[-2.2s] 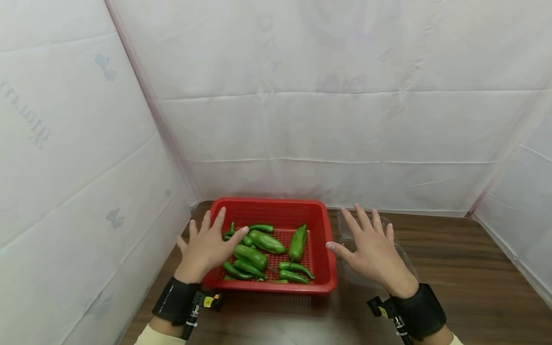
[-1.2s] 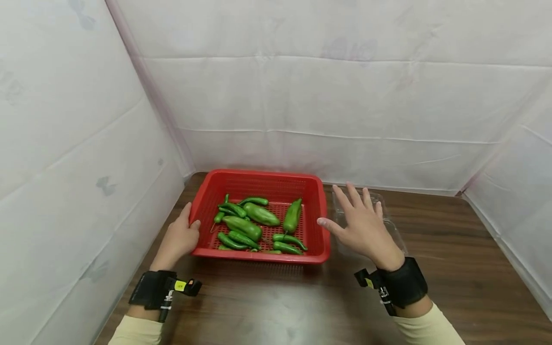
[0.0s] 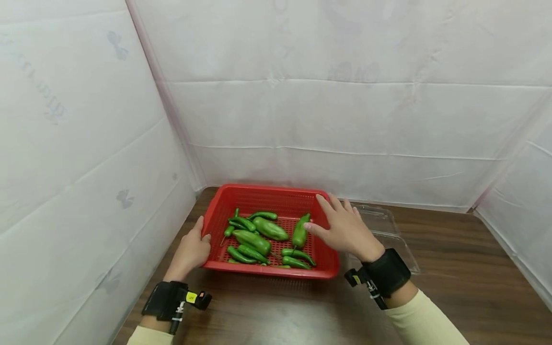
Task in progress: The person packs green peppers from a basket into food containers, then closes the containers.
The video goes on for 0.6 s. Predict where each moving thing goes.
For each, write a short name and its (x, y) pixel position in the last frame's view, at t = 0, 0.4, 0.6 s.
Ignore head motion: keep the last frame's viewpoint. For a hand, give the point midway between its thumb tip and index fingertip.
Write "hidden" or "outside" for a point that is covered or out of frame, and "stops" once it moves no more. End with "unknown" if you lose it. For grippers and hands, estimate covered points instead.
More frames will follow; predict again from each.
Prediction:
right hand: (306, 212) (290, 205) (282, 206)

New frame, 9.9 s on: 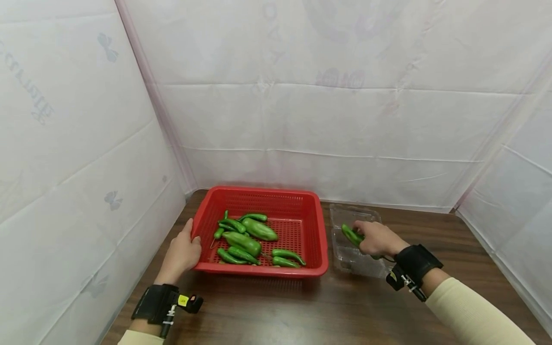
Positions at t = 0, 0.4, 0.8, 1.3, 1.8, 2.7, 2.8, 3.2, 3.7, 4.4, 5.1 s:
large tapered green pepper: (356, 240) (355, 241) (354, 240) (353, 242) (353, 246) (351, 253) stops
right hand: (352, 242) (352, 246) (353, 246) (350, 249) (353, 251) (351, 255) stops

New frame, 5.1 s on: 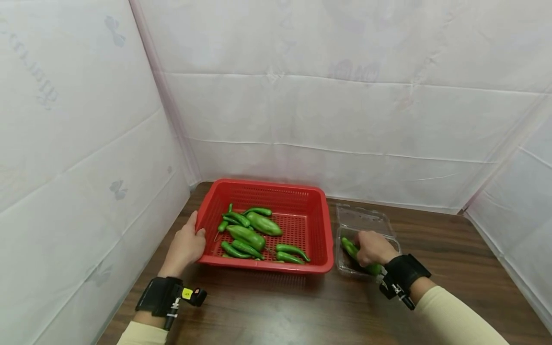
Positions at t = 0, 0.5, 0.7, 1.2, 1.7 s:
right hand: (354, 256) (355, 255) (354, 252) (348, 235) (325, 207)

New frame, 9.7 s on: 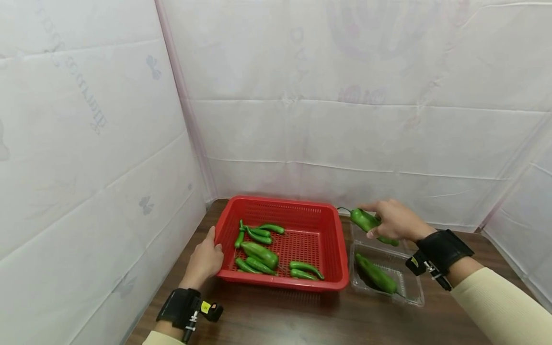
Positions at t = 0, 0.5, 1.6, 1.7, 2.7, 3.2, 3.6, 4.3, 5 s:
large pale green pepper with long stem: (370, 224) (374, 226) (379, 231) (380, 232) (388, 234) (390, 240) (391, 242) (391, 246) (393, 253)
right hand: (356, 223) (359, 225) (365, 230) (366, 230) (373, 233) (375, 237) (377, 242) (378, 246) (380, 251)

